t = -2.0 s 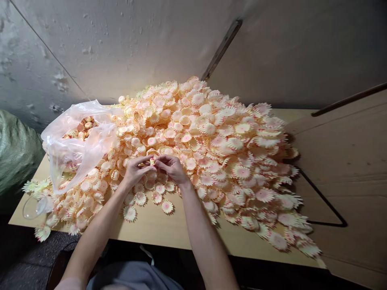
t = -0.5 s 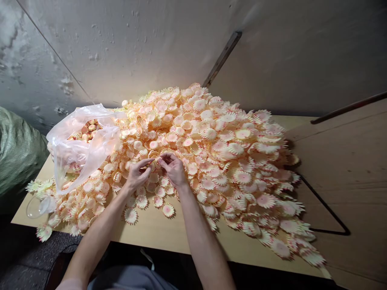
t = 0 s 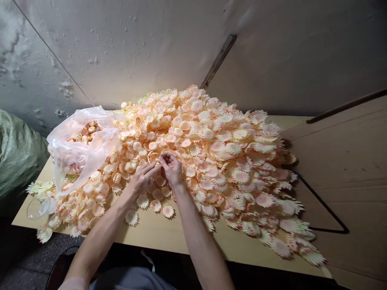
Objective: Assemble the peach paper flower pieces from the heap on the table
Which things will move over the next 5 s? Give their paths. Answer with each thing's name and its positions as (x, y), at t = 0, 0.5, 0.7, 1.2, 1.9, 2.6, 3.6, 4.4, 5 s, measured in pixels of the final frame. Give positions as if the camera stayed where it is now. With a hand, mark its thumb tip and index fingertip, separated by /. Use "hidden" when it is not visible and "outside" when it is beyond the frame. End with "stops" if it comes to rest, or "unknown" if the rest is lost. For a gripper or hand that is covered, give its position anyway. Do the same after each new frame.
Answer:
small peach paper flower piece: (159, 162) (156, 160) (153, 162) (160, 159) (159, 159) (165, 160) (152, 167) (154, 164) (156, 164)
left hand: (149, 173)/(162, 165) (148, 167)/(156, 160) (150, 166)/(152, 160) (155, 169)/(161, 159) (155, 171)/(161, 160) (140, 164)/(144, 163) (154, 167)/(151, 176) (156, 167)/(154, 168) (156, 168)/(153, 170)
right hand: (160, 157)/(162, 156) (159, 157)/(160, 154) (155, 161)/(155, 158) (158, 157)/(161, 163) (158, 156)/(161, 162) (164, 160)/(164, 159) (153, 173)/(154, 163) (155, 166)/(156, 161) (155, 168)/(157, 163)

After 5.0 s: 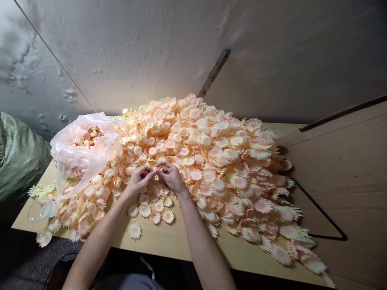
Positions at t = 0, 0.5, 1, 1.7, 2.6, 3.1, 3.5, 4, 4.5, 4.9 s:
left hand: (156, 173)/(153, 175) (139, 162)/(137, 166) (151, 170)/(152, 170) (157, 176)/(157, 174) (152, 170)/(149, 172) (156, 173)/(152, 173) (157, 175)/(155, 173) (149, 169)/(150, 164) (155, 176)/(156, 164) (155, 176)/(155, 166)

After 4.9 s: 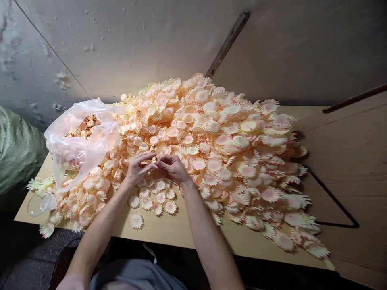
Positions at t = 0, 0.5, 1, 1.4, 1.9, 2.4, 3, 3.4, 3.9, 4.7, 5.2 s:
left hand: (157, 166)/(157, 156) (157, 166)/(155, 155) (152, 160)/(151, 153) (153, 160)/(152, 153) (150, 160)/(149, 153) (151, 161)/(153, 158) (149, 163)/(153, 164) (151, 161)/(149, 157) (150, 160)/(148, 156) (155, 164)/(153, 159) (151, 160)/(151, 158)
right hand: (158, 163)/(156, 163) (157, 160)/(155, 161) (154, 163)/(152, 162) (155, 161)/(152, 159) (158, 157)/(157, 157) (155, 161)/(154, 161) (158, 153)/(160, 156) (152, 162)/(154, 161) (155, 161)/(155, 161) (157, 156)/(159, 157) (154, 161)/(156, 156)

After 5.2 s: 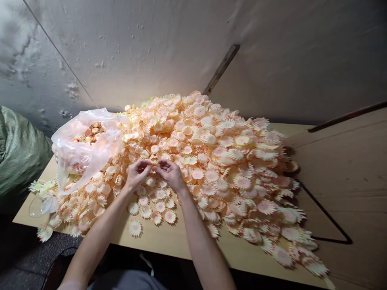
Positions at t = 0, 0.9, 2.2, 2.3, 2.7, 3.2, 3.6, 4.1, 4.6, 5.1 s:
left hand: (152, 168)/(152, 166) (156, 170)/(154, 166) (158, 171)/(151, 171) (157, 171)/(152, 171) (153, 172)/(151, 170) (147, 172)/(147, 173) (147, 172)/(147, 173) (155, 168)/(150, 168) (156, 171)/(154, 168) (154, 176)/(154, 178)
right hand: (154, 169)/(157, 164) (157, 166)/(159, 165) (156, 166)/(158, 166) (156, 165)/(158, 165) (156, 165)/(159, 166) (153, 165)/(156, 167) (153, 164)/(156, 166) (154, 166)/(156, 163) (154, 164)/(156, 170) (158, 161)/(160, 168)

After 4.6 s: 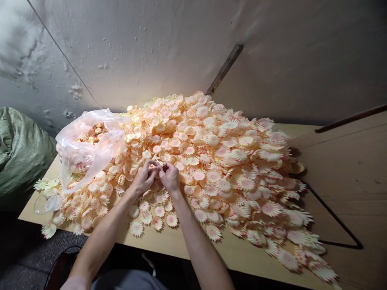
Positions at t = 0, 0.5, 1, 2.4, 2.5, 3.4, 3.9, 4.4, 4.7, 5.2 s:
left hand: (158, 171)/(157, 167) (156, 176)/(156, 177) (147, 163)/(149, 160) (151, 161)/(146, 173) (153, 162)/(146, 174) (154, 164)/(146, 176) (155, 165)/(151, 176) (159, 167)/(150, 177) (160, 171)/(151, 180) (151, 161)/(149, 172)
right hand: (157, 163)/(159, 170) (160, 161)/(162, 167) (165, 161)/(166, 167) (156, 170)/(156, 165) (156, 171)/(156, 165) (156, 171)/(156, 169) (154, 174)/(154, 171) (159, 165)/(160, 164) (168, 158)/(169, 160) (158, 169)/(157, 167)

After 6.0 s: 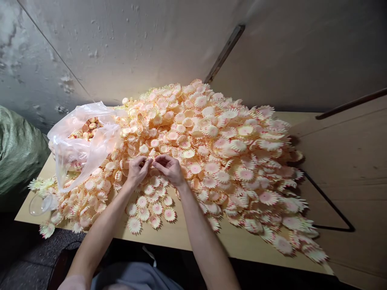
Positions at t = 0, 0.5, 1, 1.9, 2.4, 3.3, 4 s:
small peach paper flower piece: (151, 162) (152, 162) (159, 162) (152, 163) (152, 162) (160, 162) (163, 161)
left hand: (153, 159)/(151, 164) (153, 159)/(152, 167) (157, 163)/(155, 167) (152, 159)/(150, 164) (153, 160)/(148, 169) (160, 165)/(153, 171) (160, 168)/(150, 176)
right hand: (154, 164)/(156, 161) (154, 165)/(155, 162) (161, 155)/(161, 158) (155, 163)/(155, 161) (154, 167)/(152, 157) (164, 154)/(161, 159) (168, 151)/(164, 158)

